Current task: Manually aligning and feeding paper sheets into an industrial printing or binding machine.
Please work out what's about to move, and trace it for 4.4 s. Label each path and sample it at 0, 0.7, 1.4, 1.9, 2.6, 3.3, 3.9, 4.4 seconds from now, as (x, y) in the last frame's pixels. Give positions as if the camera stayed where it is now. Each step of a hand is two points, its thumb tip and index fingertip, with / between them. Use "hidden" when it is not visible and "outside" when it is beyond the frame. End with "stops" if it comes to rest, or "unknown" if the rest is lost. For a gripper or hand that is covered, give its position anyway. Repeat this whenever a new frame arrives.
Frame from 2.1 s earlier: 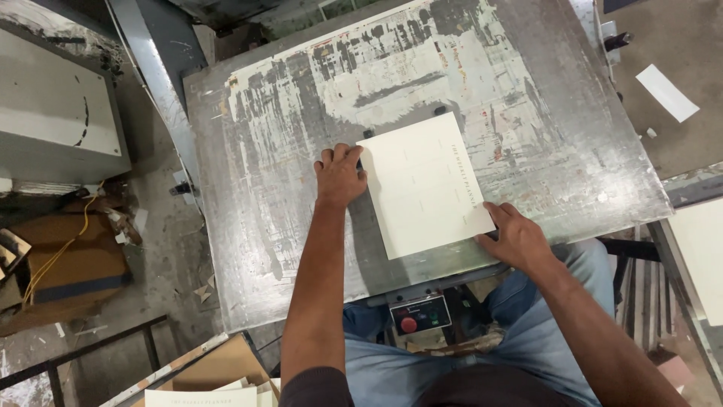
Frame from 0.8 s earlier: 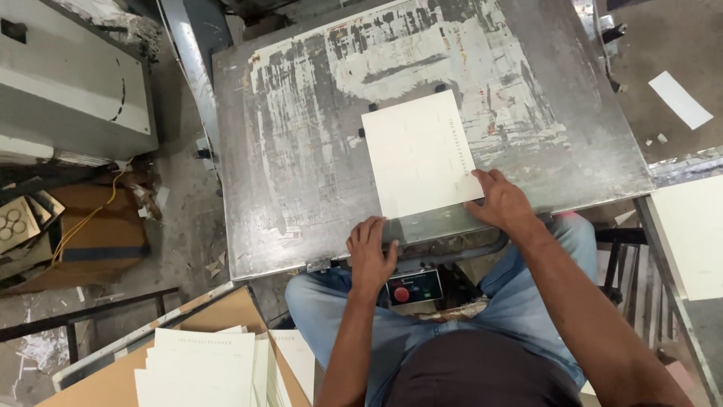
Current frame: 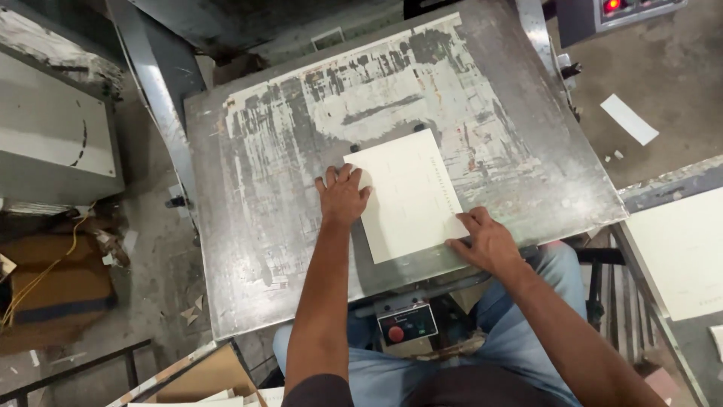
cream weekly planner sheet: (406, 196) (390, 188) (392, 187) (382, 165) hidden hidden (382, 155) (387, 195)
cream weekly planner sheet: (680, 254) (680, 254) (680, 254) (680, 254) (680, 254) outside (687, 237) (679, 240)
left hand: (367, 191)/(358, 172) (410, 332)/(414, 324) (408, 329)/(405, 318) (400, 332)/(399, 327) (411, 342)/(411, 321) (407, 340)/(406, 318) (382, 251)/(378, 242) (383, 244)/(342, 239)
right hand: (450, 243)/(461, 215) (434, 230)/(448, 209) (437, 227)/(451, 207) (422, 193)/(446, 174) (617, 276)/(659, 253) (662, 292)/(673, 277) (666, 274)/(664, 263) (651, 270)/(652, 258)

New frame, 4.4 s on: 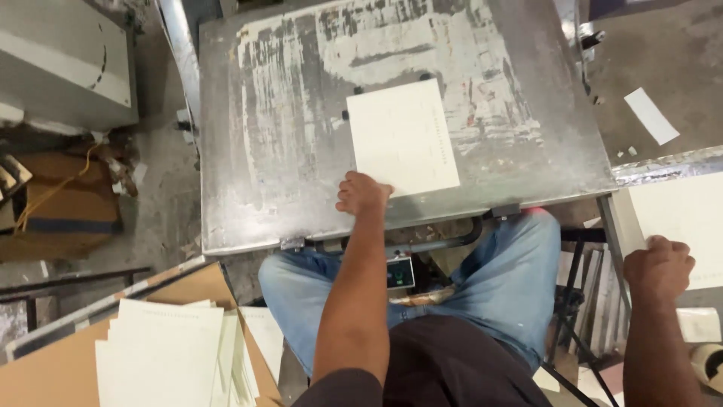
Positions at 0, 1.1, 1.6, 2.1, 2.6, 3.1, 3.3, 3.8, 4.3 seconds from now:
cream weekly planner sheet: (402, 138) (100, 343) (111, 362) stops
cream weekly planner sheet: (681, 230) (410, 134) (418, 135) (410, 91) (429, 91) (441, 160) (447, 170) outside (424, 136)
left hand: (389, 188)/(350, 179) (132, 373)/(116, 366) unknown
right hand: (646, 255)/(650, 245) (433, 179)/(418, 164) (433, 176)/(419, 167) (448, 117)/(436, 106) (464, 137)/(464, 122) (479, 182)/(472, 171) (489, 183)/(481, 177) (673, 65)/(674, 62) (450, 173)/(431, 160)

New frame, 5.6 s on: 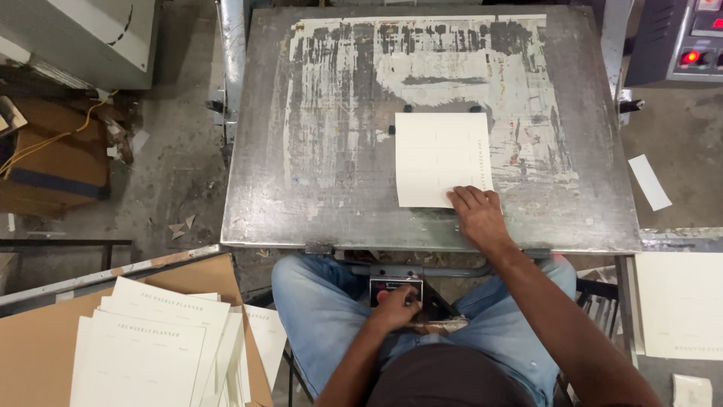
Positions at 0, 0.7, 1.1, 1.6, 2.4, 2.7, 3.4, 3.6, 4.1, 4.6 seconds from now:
left hand: (421, 306)/(416, 295) (421, 307)/(416, 296) (423, 311)/(419, 300) (424, 308)/(421, 297) (409, 317)/(409, 301) (406, 316)/(402, 310) (409, 306)/(406, 292) (411, 287)/(411, 274) (405, 203)/(384, 187) (405, 188)/(399, 193)
right hand: (466, 210)/(453, 193) (463, 214)/(449, 198) (450, 204)/(448, 176) (452, 61)/(459, 23) (631, 339)/(673, 331) (626, 327)/(680, 320) (621, 300)/(665, 295) (622, 292)/(659, 283) (491, 202)/(498, 194) (493, 202)/(499, 198)

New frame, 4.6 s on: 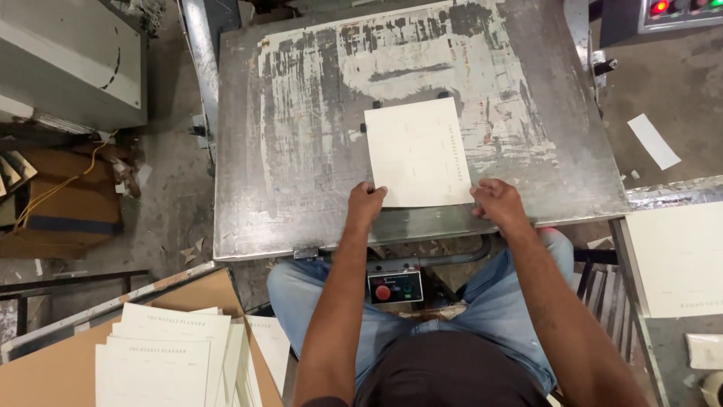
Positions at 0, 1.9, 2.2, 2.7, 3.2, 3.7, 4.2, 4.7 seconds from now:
cream weekly planner sheet: (418, 154) hidden hidden hidden hidden (169, 333) stops
cream weekly planner sheet: (679, 259) (679, 259) (718, 260) outside (676, 159) (442, 181) (438, 180) (429, 166)
right hand: (473, 190)/(480, 183) (626, 282)/(668, 265) (651, 282)/(671, 268) (664, 278)/(675, 274) (657, 229)/(657, 220) (455, 238)/(450, 223) (474, 229)/(486, 191) (470, 217)/(475, 191)

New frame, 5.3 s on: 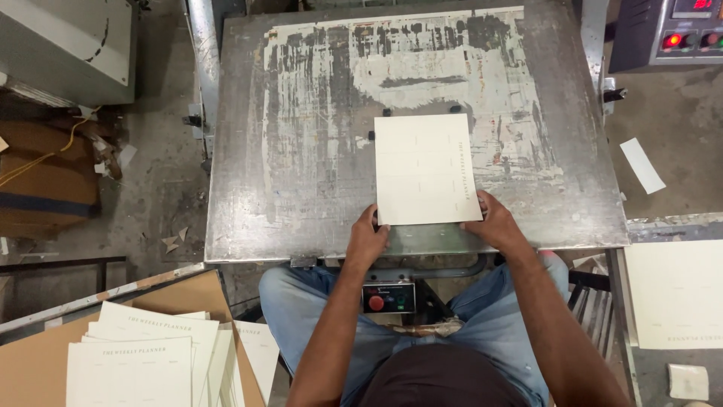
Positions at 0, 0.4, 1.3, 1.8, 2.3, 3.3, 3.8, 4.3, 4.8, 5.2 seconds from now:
left hand: (387, 227)/(380, 205) (387, 226)/(377, 204) (386, 226)/(377, 206) (385, 227)/(374, 204) (382, 226)/(373, 207) (404, 302)/(395, 300) (392, 308)/(390, 299) (387, 298)/(393, 286) (390, 297)/(401, 283) (386, 296)/(393, 284)
right hand: (463, 225)/(470, 194) (462, 227)/(469, 192) (460, 226)/(472, 190) (460, 226)/(470, 190) (459, 225)/(472, 189) (454, 217)/(475, 189) (454, 195)/(475, 188) (557, 240)/(580, 227) (624, 324)/(659, 313) (643, 331)/(658, 317)

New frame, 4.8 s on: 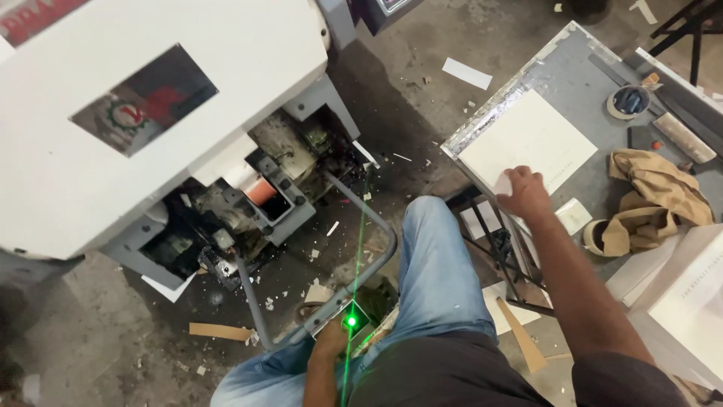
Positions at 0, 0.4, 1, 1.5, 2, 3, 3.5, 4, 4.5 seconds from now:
cream weekly planner sheet: hidden hidden (260, 210) (260, 210) (260, 210) (269, 210) (266, 206) (270, 208) (276, 205)
left hand: (343, 329)/(344, 309) (340, 331)/(340, 316) (340, 338)/(341, 322) (338, 339)/(332, 324) (314, 311)/(313, 303) (252, 274)/(258, 278) (249, 265)/(254, 271) (249, 270)/(256, 273) (252, 252)/(256, 252)
right hand: (496, 200)/(507, 173) (507, 195)/(510, 176) (488, 193)/(497, 173) (482, 190)/(493, 167) (479, 185)/(490, 162) (327, 213)/(334, 202) (341, 207)/(340, 192) (321, 205)/(331, 212) (331, 204)/(344, 211)

